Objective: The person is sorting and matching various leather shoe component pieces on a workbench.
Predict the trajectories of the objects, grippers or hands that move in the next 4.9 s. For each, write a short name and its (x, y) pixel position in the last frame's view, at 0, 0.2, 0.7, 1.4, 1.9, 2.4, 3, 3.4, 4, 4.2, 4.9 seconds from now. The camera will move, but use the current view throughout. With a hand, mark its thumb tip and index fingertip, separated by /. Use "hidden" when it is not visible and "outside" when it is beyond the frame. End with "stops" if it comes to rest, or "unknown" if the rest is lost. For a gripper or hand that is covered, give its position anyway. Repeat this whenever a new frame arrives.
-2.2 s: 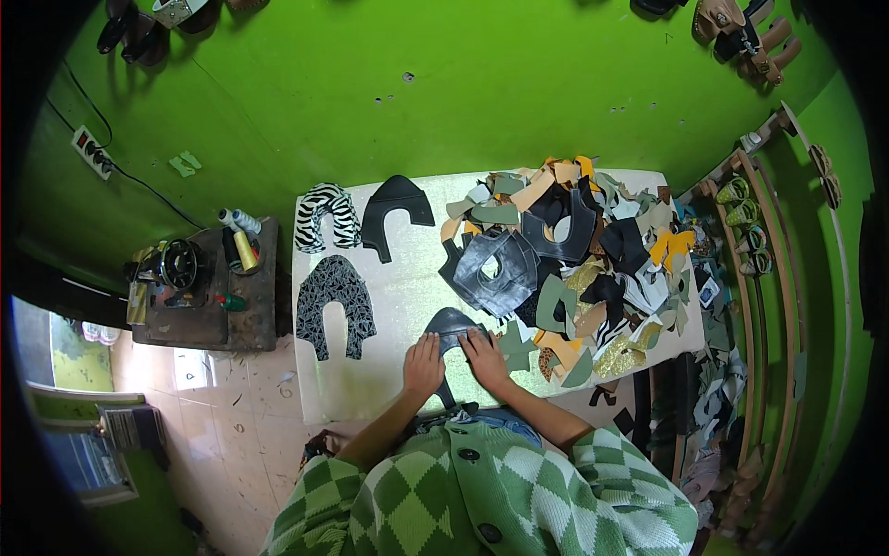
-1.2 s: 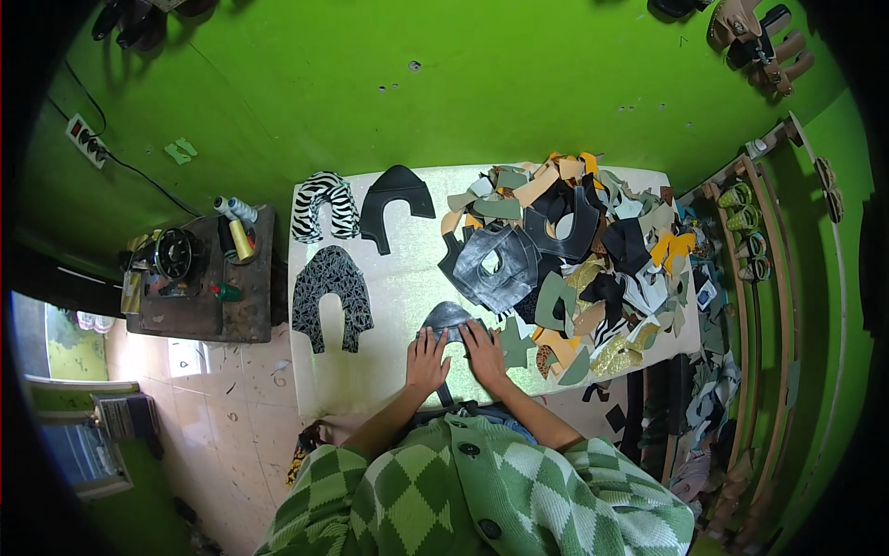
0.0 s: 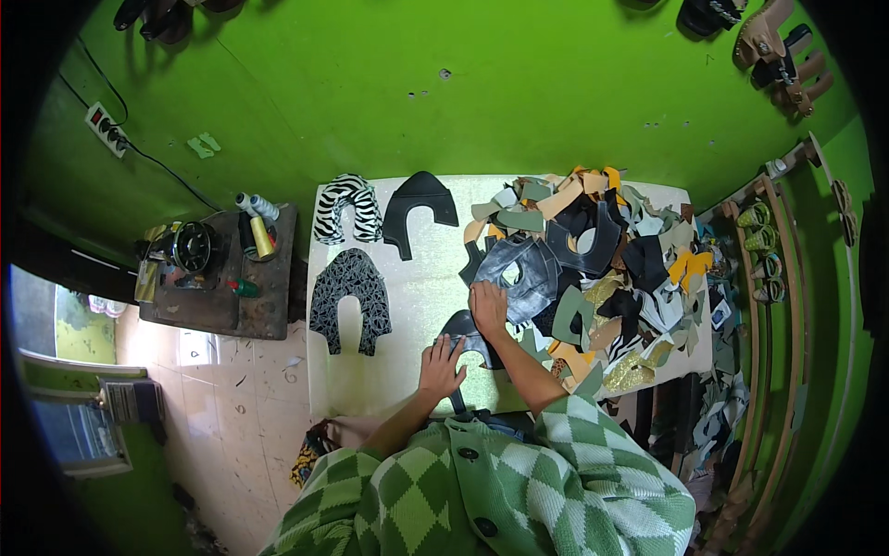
black shoe upper with toe cap: (463, 328) (463, 328) (463, 328) (463, 328) (463, 328) (463, 328) (463, 328) (463, 328) (462, 329) (464, 329) (460, 286)
left hand: (465, 367)/(462, 339) (463, 369)/(461, 340) (464, 375)/(462, 347) (459, 363)/(454, 340) (440, 302)/(435, 289) (448, 302)/(441, 290) (445, 304)/(441, 291) (420, 327)/(418, 324) (438, 335)/(427, 334) (438, 335)/(429, 335) (430, 287)/(428, 287)
right hand: (473, 291)/(475, 290) (470, 295)/(472, 290) (470, 305)/(472, 297) (460, 302)/(467, 293) (464, 298)/(474, 287) (462, 300)/(473, 289) (465, 299)/(470, 290) (502, 319)/(505, 314) (486, 327)/(498, 327) (486, 325)/(494, 325) (488, 289)/(510, 288)

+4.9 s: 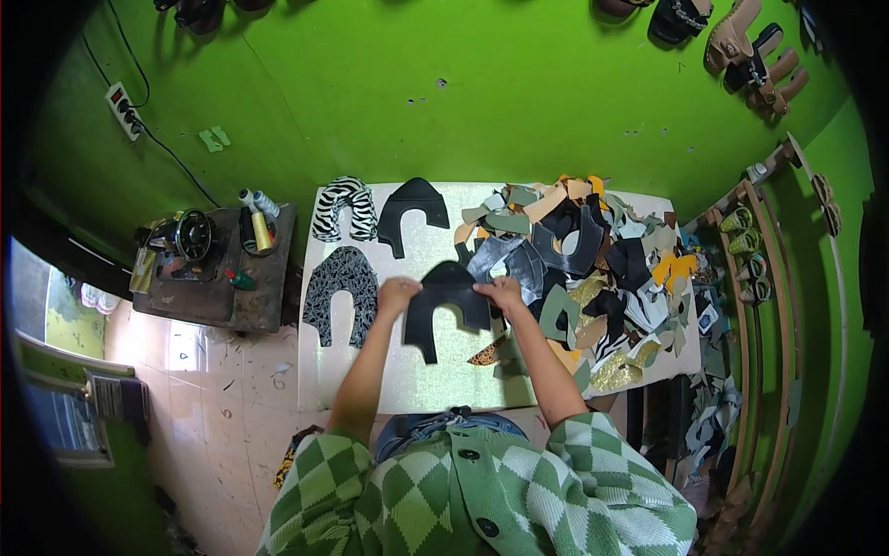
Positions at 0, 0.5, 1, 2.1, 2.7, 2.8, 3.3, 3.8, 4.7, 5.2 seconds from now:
black shoe upper with toe cap: (447, 285) (424, 201) (413, 205) (411, 198) stops
black U-shaped leather piece: (522, 267) (522, 267) (522, 267) (522, 267) (499, 295) (485, 297) (440, 333) (452, 341) (426, 304) (426, 304)
black U-shaped leather piece: hidden hidden hidden hidden hidden hidden (479, 284) (472, 282) (489, 293) (440, 286)
black U-shaped leather piece: hidden hidden hidden hidden hidden hidden (521, 277) (521, 277) (528, 266) (479, 265)
left hand: (419, 287)/(417, 289) (401, 202)/(396, 203) (390, 209)/(385, 206) (397, 235)/(397, 217) (467, 305)/(454, 286) (464, 311)/(449, 293) (417, 339)/(424, 331) (427, 346)/(433, 324) (479, 325)/(471, 276) (436, 290)/(437, 286)
right hand: (474, 289)/(496, 288) (450, 205)/(465, 207) (435, 210)/(447, 210) (493, 233)/(491, 221) (497, 338)/(510, 318) (487, 348)/(498, 338) (508, 343)/(508, 332) (495, 314)/(493, 285) (508, 249)/(511, 274) (479, 296)/(479, 303)

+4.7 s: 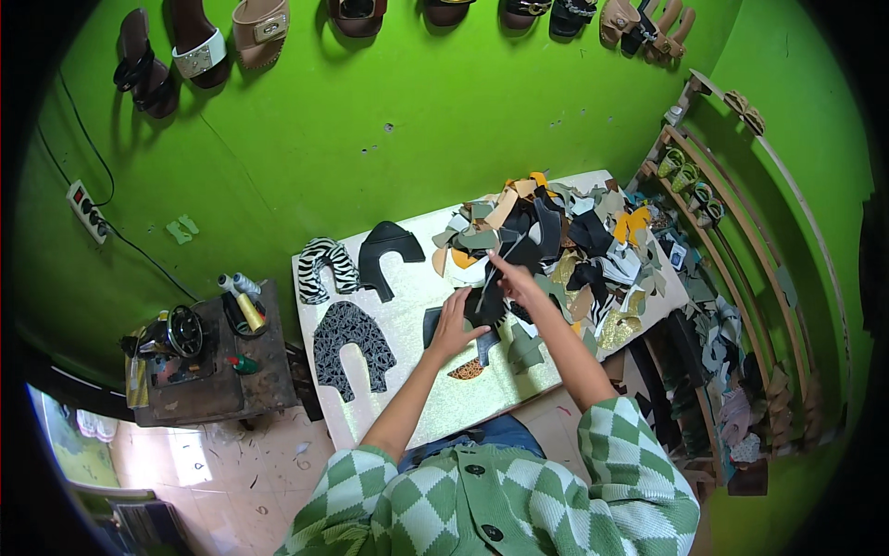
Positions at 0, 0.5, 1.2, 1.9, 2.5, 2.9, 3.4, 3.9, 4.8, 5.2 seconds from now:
black U-shaped leather piece: (486, 297) (440, 308) (380, 322) (481, 330) (481, 330) (481, 330) hidden hidden hidden hidden
black U-shaped leather piece: (511, 264) (468, 279) (448, 307) (494, 277) (471, 325) (479, 323) (485, 325) (470, 320) stops
black U-shaped leather piece: (547, 234) (547, 234) (547, 234) (547, 234) (547, 234) (547, 234) (547, 234) (547, 234) (537, 249) (548, 243)
green U-shaped piece: (550, 297) (550, 297) (550, 297) (550, 297) (550, 297) (548, 295) (527, 329) (547, 314) (543, 314) (539, 314)
left hand: (486, 329)/(465, 289) (437, 312)/(435, 310) (373, 354)/(370, 348) (427, 331)/(423, 317) (427, 351)/(421, 344) (449, 354)/(439, 336) (484, 339)/(482, 322) (526, 338)/(520, 307) (513, 332)/(524, 321) (513, 331)/(517, 317)
right hand: (490, 254)/(499, 276) (477, 304)/(478, 312) (469, 310)/(470, 304) (521, 289)/(518, 281) (491, 336)/(494, 318) (529, 329)/(529, 311) (532, 330)/(530, 312) (586, 288)/(597, 263) (553, 258)/(549, 249) (578, 254)/(573, 230)

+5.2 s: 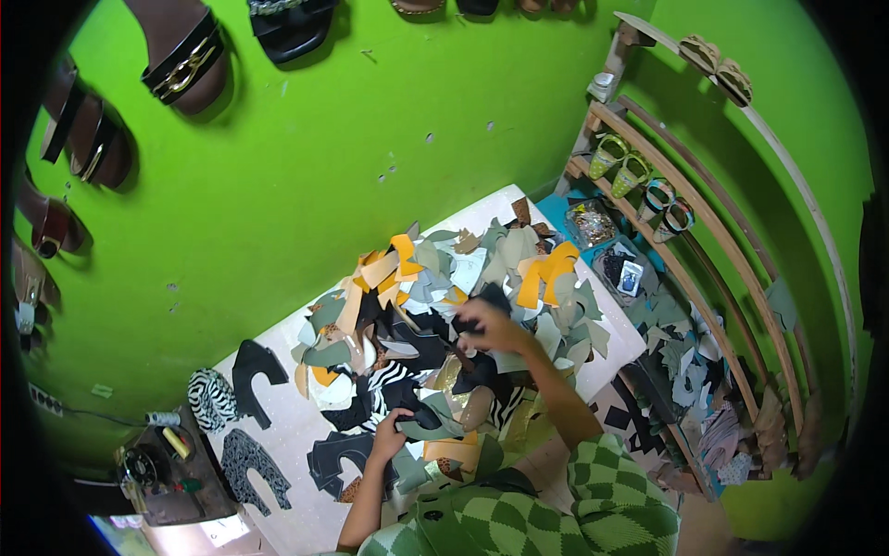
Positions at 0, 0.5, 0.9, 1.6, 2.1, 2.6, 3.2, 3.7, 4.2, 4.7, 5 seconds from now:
black U-shaped leather piece with pale backing: hidden hidden hidden (505, 302) (482, 317) (582, 283) (461, 316) (380, 373) (390, 392) (331, 409) (301, 410)
grey patterned U-shaped piece: hidden hidden hidden hidden (550, 306) (550, 306) (550, 306) (523, 296) (421, 365) (347, 412) (302, 403)
yellow U-shaped piece: (547, 271) (544, 290) (546, 283) (534, 350) stops
left hand: (407, 433)/(410, 417) (414, 392)/(409, 375) (407, 385)/(403, 367) (481, 331)/(467, 304) (448, 323)/(442, 306) (463, 322)/(452, 299) (455, 323)/(440, 302) (346, 351)/(348, 338) (345, 371)/(357, 359) (339, 398)/(341, 389) (314, 401)/(313, 392)
right hand: (465, 346)/(456, 311) (540, 305)/(542, 300) (556, 261)/(569, 257) (507, 334)/(504, 318) (491, 339)/(493, 334) (597, 280)/(587, 277) (488, 307)/(468, 329) (538, 274)/(547, 266) (439, 326)/(439, 312) (376, 394)/(370, 380) (338, 406)/(329, 398)

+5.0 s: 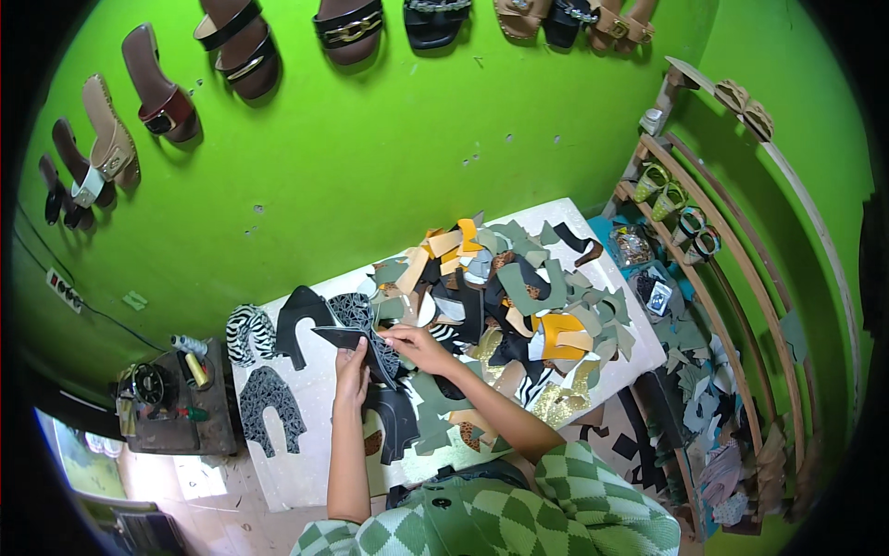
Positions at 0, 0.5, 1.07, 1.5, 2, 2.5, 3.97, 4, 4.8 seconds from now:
black U-shaped leather piece with pale backing: (350, 342) (369, 346) (370, 343) (369, 339) (357, 353) stops
black U-shaped leather piece: hidden hidden (487, 297) (531, 274) (508, 289) (397, 351) (399, 373) (397, 374) (401, 365)
bunch of tan and yellow scraps: (444, 247) (444, 247) (444, 247) (444, 247) (444, 247) (444, 247) (484, 237) (479, 238) (454, 235)
left hand: (362, 340)/(361, 334) (372, 359)/(360, 355) (385, 370)/(370, 355) (390, 367)/(369, 344) (427, 362)/(412, 330) (392, 365)/(387, 354) (416, 348)/(406, 331) (416, 348)/(406, 332) (409, 344)/(395, 332)
right hand: (387, 344)/(378, 338) (417, 321)/(414, 298) (501, 293)/(501, 278) (555, 257)/(557, 240) (525, 317)/(524, 285) (417, 396)/(414, 360) (507, 274)/(500, 262) (501, 282)/(492, 263) (434, 288)/(423, 285)

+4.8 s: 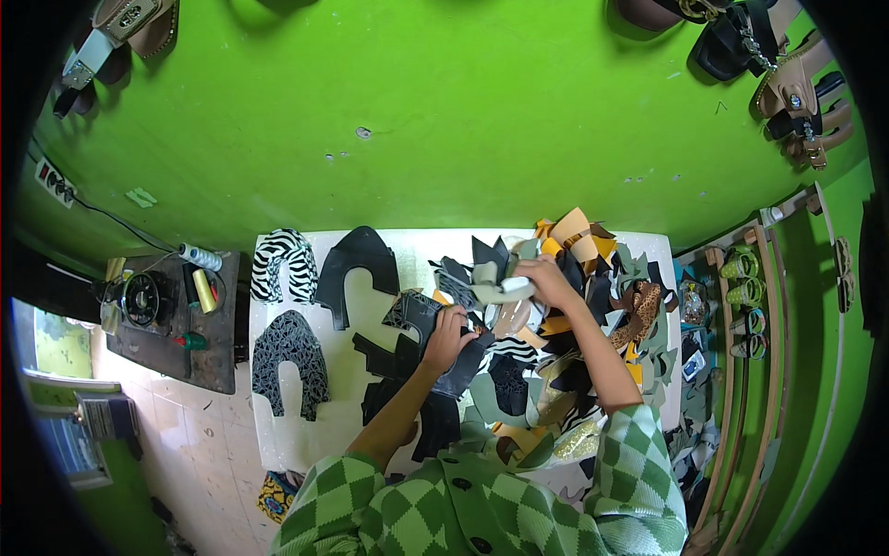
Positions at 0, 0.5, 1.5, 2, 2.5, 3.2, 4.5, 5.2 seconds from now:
black U-shaped leather piece: (435, 414) (435, 414) (435, 414) (435, 414) (393, 437) (360, 515) stops
black U-shaped leather piece: (464, 361) (462, 361) (462, 361) (462, 361) (462, 361) (462, 361) (442, 358) (447, 351)
bunch of black toe cap pieces: (489, 257) (487, 260) (419, 279) (368, 369) (346, 406) (351, 423) (373, 408) (393, 383)
small leopard-print piece: (402, 432) (402, 432) (402, 432) (402, 432) (402, 432) (424, 416) hidden hidden
bunch of green and zebra-print scraps: (497, 285) (567, 298) (584, 303) stops
left hand: (475, 337)/(465, 320) (484, 277)/(466, 262) (412, 282)/(402, 269) (362, 374)/(363, 375) (347, 407)/(343, 406) (352, 423)/(349, 421) (371, 413)/(368, 412) (394, 397)/(391, 390)
right hand: (526, 289)/(517, 283) (596, 306)/(594, 310) (601, 319)/(602, 309) (491, 406)/(484, 391) (428, 413)/(461, 385) (438, 417)/(442, 413) (449, 389)/(463, 359) (413, 388)/(417, 374)

